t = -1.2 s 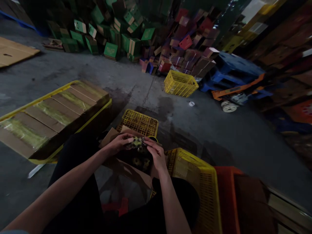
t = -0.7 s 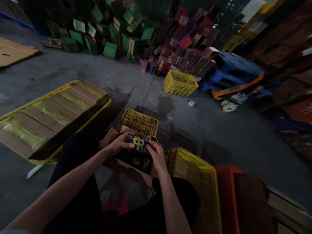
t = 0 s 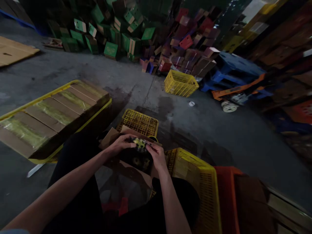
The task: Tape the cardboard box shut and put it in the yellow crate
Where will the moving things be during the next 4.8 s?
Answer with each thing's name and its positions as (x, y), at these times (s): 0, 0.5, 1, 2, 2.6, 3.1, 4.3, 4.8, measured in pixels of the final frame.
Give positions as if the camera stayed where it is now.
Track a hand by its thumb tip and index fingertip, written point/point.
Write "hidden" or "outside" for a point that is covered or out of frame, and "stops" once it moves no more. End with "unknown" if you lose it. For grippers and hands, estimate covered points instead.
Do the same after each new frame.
clear plastic fruit container with green label: (139, 144) (138, 145) (140, 146) (139, 145) (137, 145) (137, 148) (139, 152) (138, 151)
left hand: (136, 145)/(138, 138) (135, 140)/(138, 139) (136, 144)/(139, 138) (137, 146)/(138, 139) (135, 143)/(138, 135) (136, 146)/(138, 140) (121, 148)/(127, 143) (128, 148)/(131, 144)
right hand: (146, 145)/(145, 141) (146, 146)/(143, 142) (145, 146)/(144, 139) (140, 149)/(141, 140) (146, 144)/(145, 137) (144, 147)/(142, 146) (145, 153)/(145, 151) (145, 149)/(146, 148)

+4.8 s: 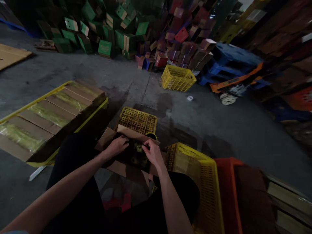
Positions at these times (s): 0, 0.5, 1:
clear plastic fruit container with green label: (137, 148) (136, 145) (136, 141)
left hand: (127, 146)/(130, 142) (133, 146)/(137, 139) (135, 145)/(136, 135)
right hand: (144, 146)/(144, 145) (143, 142)/(143, 139) (144, 141)/(142, 138)

